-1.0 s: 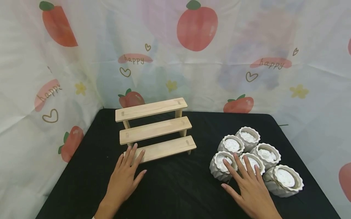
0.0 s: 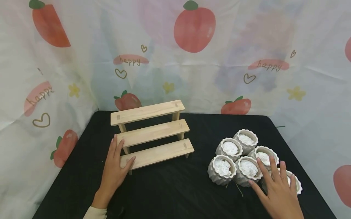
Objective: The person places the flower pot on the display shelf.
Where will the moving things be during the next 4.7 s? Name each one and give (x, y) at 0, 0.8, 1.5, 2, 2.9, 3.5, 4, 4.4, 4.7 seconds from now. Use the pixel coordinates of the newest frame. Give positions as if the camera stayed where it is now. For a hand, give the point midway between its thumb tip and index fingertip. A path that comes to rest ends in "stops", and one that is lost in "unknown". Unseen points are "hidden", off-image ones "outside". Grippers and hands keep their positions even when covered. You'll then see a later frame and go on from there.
white ribbed ceramic flower pot: (285, 184) (285, 184) (281, 184) (281, 184) (287, 177) (266, 162) (235, 143) (212, 134) (197, 124)
right hand: (258, 169) (278, 170) (291, 180) (291, 181) (297, 172) (275, 159) (244, 139) (220, 129) (206, 120)

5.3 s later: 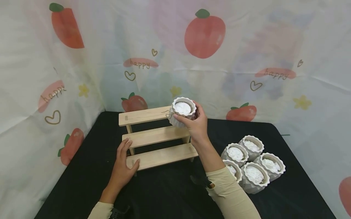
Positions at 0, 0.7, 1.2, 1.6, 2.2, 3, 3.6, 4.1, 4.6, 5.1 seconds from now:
white ribbed ceramic flower pot: (182, 112) (157, 109) (140, 106) (138, 107) stops
right hand: (189, 108) (162, 103) (146, 99) (144, 101) (144, 101) (147, 103) (159, 110) (178, 125) (212, 135) (231, 153)

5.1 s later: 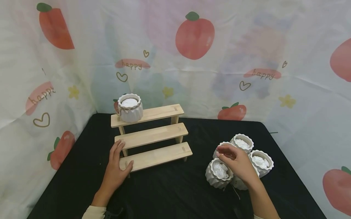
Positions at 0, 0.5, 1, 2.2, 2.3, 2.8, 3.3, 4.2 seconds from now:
white ribbed ceramic flower pot: (259, 164) (259, 164) (259, 164) (259, 163) (259, 163) (259, 163) (259, 163) (270, 161)
right hand: (223, 151) (232, 161) (261, 168) (269, 159) (269, 159) (266, 160) (266, 159) (280, 156)

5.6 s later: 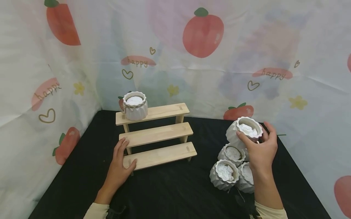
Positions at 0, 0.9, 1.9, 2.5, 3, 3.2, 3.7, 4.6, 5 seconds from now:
white ribbed ceramic flower pot: (244, 133) (213, 118) (193, 110) (181, 105) (177, 102) (176, 102) stops
right hand: (255, 127) (221, 112) (200, 103) (188, 98) (184, 95) (183, 95) (180, 93) (180, 93) (183, 94)

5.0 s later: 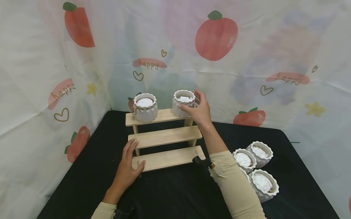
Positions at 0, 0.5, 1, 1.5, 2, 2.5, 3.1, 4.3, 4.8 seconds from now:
right hand: (193, 97) (199, 105) (204, 118) (208, 134) (223, 155) (242, 161) (265, 172) (274, 182) (270, 183)

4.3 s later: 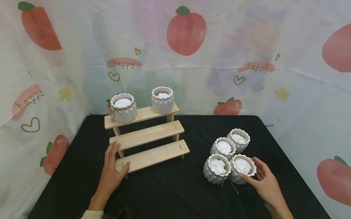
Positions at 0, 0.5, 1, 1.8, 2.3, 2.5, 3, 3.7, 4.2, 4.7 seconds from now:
white ribbed ceramic flower pot: (241, 169) (241, 169) (242, 169) (242, 170) (243, 171) (244, 170) (247, 169) (250, 159) (241, 152) (225, 145)
right hand: (253, 164) (249, 166) (248, 166) (247, 167) (248, 167) (249, 167) (253, 165) (258, 155) (248, 146) (232, 139)

